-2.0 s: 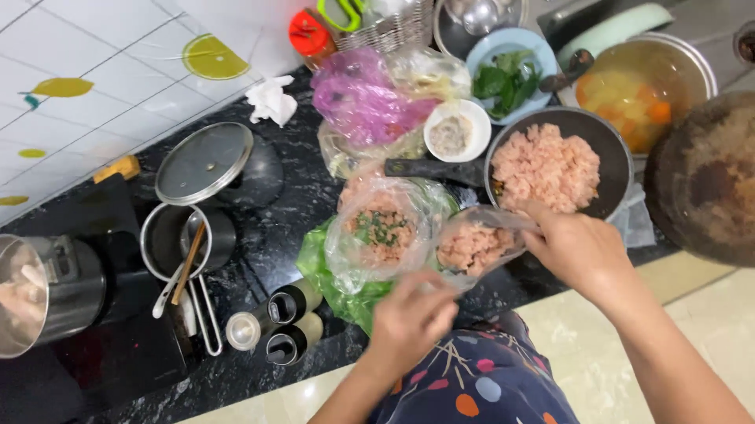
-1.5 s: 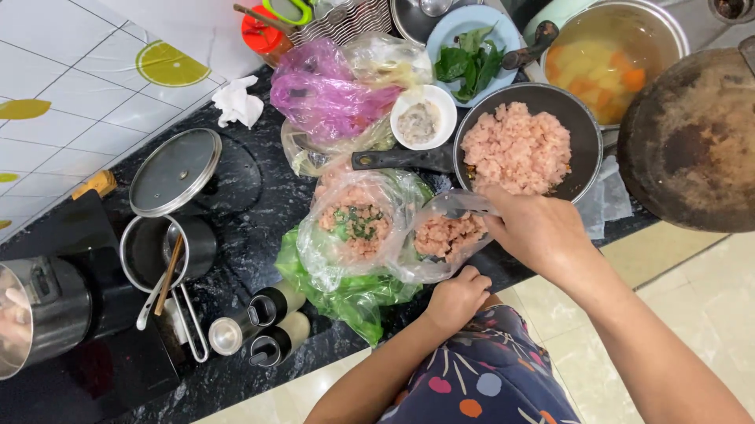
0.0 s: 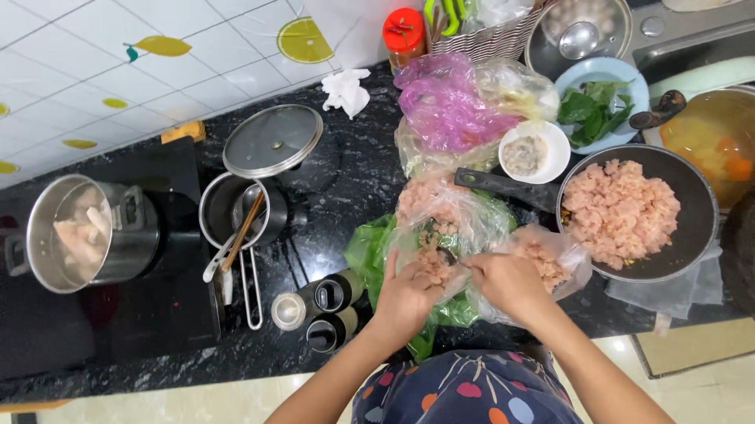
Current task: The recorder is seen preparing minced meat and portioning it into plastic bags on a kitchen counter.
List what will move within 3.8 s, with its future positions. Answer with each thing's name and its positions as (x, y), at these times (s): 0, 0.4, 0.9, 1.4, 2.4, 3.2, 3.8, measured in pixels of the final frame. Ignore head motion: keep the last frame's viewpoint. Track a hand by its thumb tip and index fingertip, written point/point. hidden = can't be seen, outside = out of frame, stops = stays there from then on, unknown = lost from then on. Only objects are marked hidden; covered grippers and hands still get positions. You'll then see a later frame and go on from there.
small clear plastic bag of minced meat: (543, 266) (543, 266) (543, 266) (543, 266) (541, 279) (550, 272) (545, 249)
metal spoon: (455, 260) (440, 268) (456, 262) (506, 251) (567, 282) (590, 277) hidden
left hand: (426, 298)/(437, 291) (419, 296)/(430, 289) (418, 307)/(426, 290) (466, 317)/(476, 290) (515, 334)/(520, 329) (563, 211)/(565, 200) (392, 230)/(391, 225)
right hand: (474, 268)/(467, 262) (457, 277)/(451, 270) (479, 270)/(467, 263) (545, 266)/(532, 257) (592, 308)/(581, 288) (625, 332)/(623, 304) (470, 250)/(453, 226)

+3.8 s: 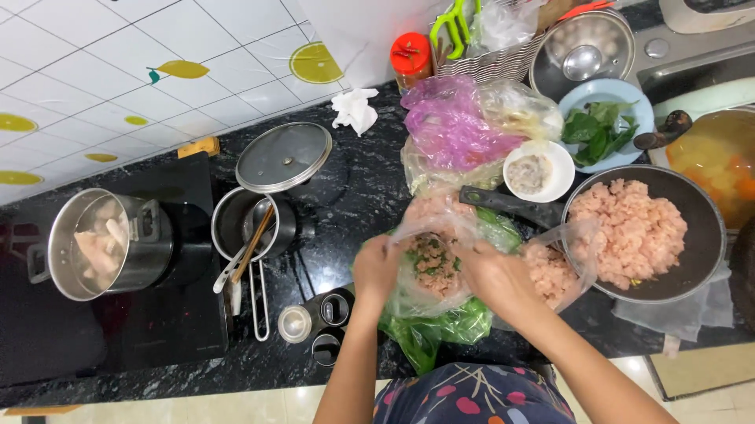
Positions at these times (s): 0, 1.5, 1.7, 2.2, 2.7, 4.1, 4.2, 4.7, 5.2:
large clear plastic bag of minced meat: (432, 259) (453, 268) (449, 263) (450, 265) (447, 261) (441, 263) stops
metal spoon: hidden (484, 275) (484, 279) (484, 276) (474, 272) (464, 285) (467, 285) (580, 314) (575, 301)
left hand: (393, 244)/(393, 240) (450, 310)/(453, 311) (443, 300)/(454, 295) (447, 310)/(456, 307) (440, 307)/(444, 309) (409, 302)/(417, 292) (407, 298)/(414, 286) stops
right hand: (470, 266)/(453, 243) (513, 300)/(514, 299) (511, 305)/(509, 300) (508, 304)/(506, 300) (498, 293)/(492, 283) (484, 301)/(475, 287) (490, 302)/(481, 287) (606, 347)/(601, 325) (589, 339)/(587, 317)

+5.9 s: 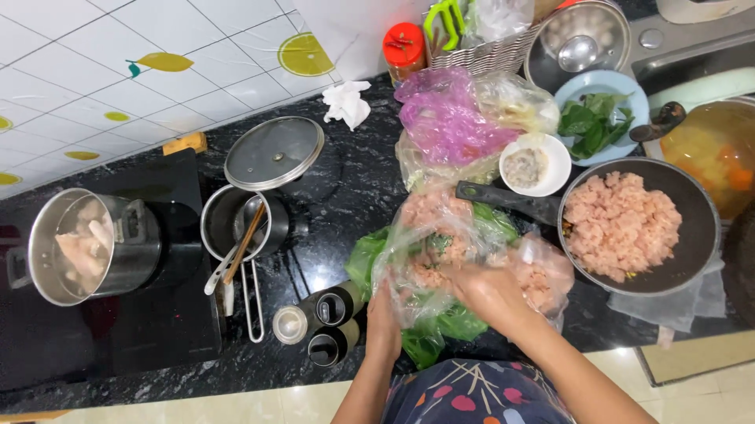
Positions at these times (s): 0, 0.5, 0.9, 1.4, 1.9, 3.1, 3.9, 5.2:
small clear plastic bag of minced meat: (538, 276) (538, 276) (538, 276) (538, 276) (538, 276) (568, 314) (558, 308) (567, 296)
metal spoon: (432, 261) (439, 273) (452, 280) (460, 274) (493, 281) (591, 302) (590, 308) (604, 309)
left hand: (381, 281)/(390, 269) (399, 283)/(412, 276) (397, 284)/(415, 290) (388, 284)/(406, 281) (404, 317)/(394, 290) (537, 336)/(520, 322) (608, 232)/(598, 223) (593, 241)/(597, 235)
right hand: (455, 276)/(445, 263) (465, 296)/(455, 281) (472, 292)/(462, 282) (480, 288)/(471, 273) (522, 303)/(510, 288) (612, 337)/(609, 314) (618, 344)/(611, 322) (633, 354)/(628, 333)

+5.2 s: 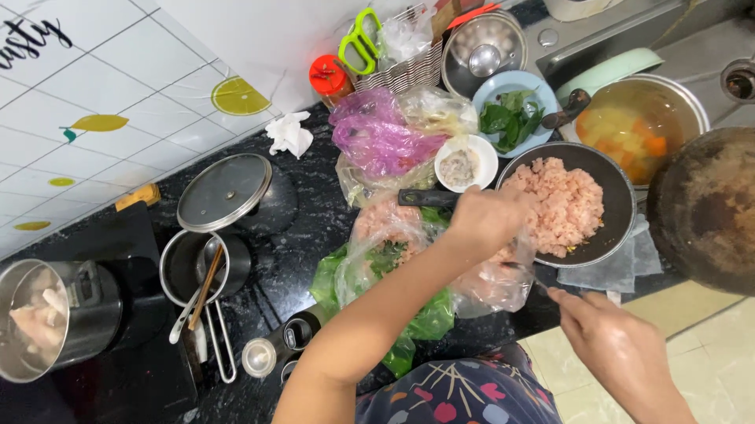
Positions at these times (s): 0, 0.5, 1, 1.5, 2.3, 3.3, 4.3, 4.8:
large clear plastic bag of minced meat: (380, 257) (380, 257) (380, 257) (385, 263) (387, 261) (383, 264) (394, 265) (389, 265)
metal spoon: (531, 277) (511, 259) (524, 263) (528, 268) (531, 275) (423, 268) (415, 298) (418, 285)
left hand: (513, 218)/(515, 212) (467, 254)/(473, 244) (486, 253)/(481, 247) (420, 273)/(418, 257) (435, 243)/(439, 237) (370, 291)/(328, 262) (373, 296)/(371, 280) (353, 309)/(342, 282)
right hand: (560, 312)/(554, 294) (540, 291)/(535, 274) (553, 302)/(549, 284) (558, 304)/(553, 286) (558, 311)/(555, 292) (462, 299)/(447, 278) (430, 305)/(422, 295) (439, 297)/(429, 288)

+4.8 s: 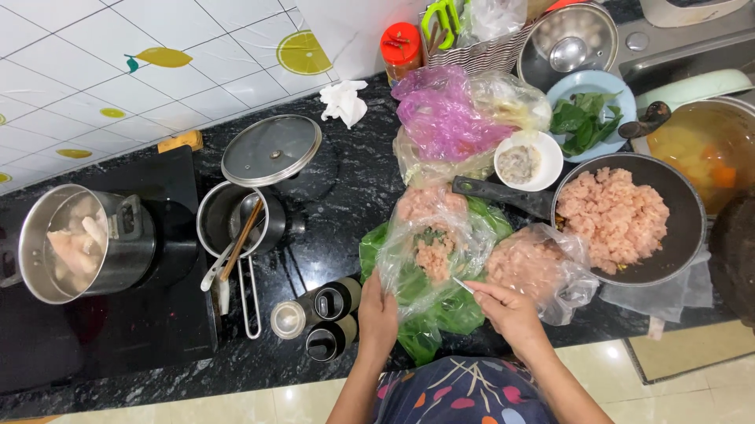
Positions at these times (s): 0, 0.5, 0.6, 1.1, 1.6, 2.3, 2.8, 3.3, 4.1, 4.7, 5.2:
small clear plastic bag of minced meat: (534, 271) (534, 271) (534, 271) (539, 272) (536, 281) (534, 278) (548, 278) (530, 260) stops
metal spoon: (457, 280) (459, 275) (458, 273) (532, 286) (565, 313) (549, 297) (563, 289) (563, 287) (485, 288) (479, 287) (478, 263)
left hand: (388, 293)/(379, 264) (479, 349)/(482, 320) (498, 336)/(498, 311) (514, 320)/(526, 317) (489, 317)/(501, 310) (500, 326)/(508, 319) (527, 310)/(529, 295) (413, 285)/(410, 246) (435, 313)/(445, 315) (450, 315)/(469, 324) (450, 295)/(447, 276)
right hand: (477, 297)/(467, 286) (484, 291)/(470, 279) (488, 292)/(473, 280) (578, 313)/(559, 295) (606, 344)/(586, 325) (569, 312)/(561, 298) (590, 333)/(580, 305) (597, 329)/(593, 307) (529, 336)/(519, 311) (510, 329)/(506, 311) (505, 297)/(509, 288)

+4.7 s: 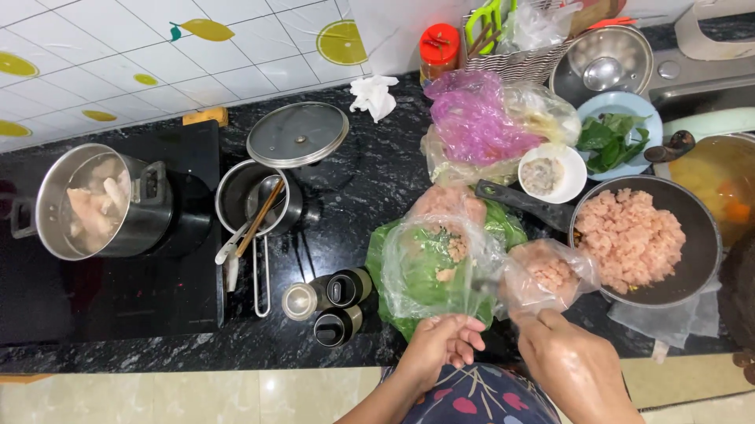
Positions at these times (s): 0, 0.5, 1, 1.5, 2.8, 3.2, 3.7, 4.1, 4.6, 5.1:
metal spoon: (493, 292) (496, 268) (492, 264) (486, 263) (474, 265) (478, 261) (476, 268) (469, 282) (473, 288) (542, 326)
left hand: (459, 318)/(477, 328) (460, 298)/(458, 280) (460, 289)/(461, 278) (465, 296)/(466, 278) (455, 308)/(464, 306) (425, 301)/(433, 302) (430, 295)/(432, 283) (436, 297)/(441, 281) (424, 303)/(430, 286) (420, 307)/(425, 285)
right hand: (521, 336)/(518, 318) (521, 303)/(525, 296) (520, 290)/(514, 278) (512, 285)/(507, 272) (494, 292)/(485, 275) (500, 294)/(491, 273) (496, 302)/(491, 279) (488, 307)/(483, 289) (494, 306)/(483, 293) (583, 369)/(568, 347)

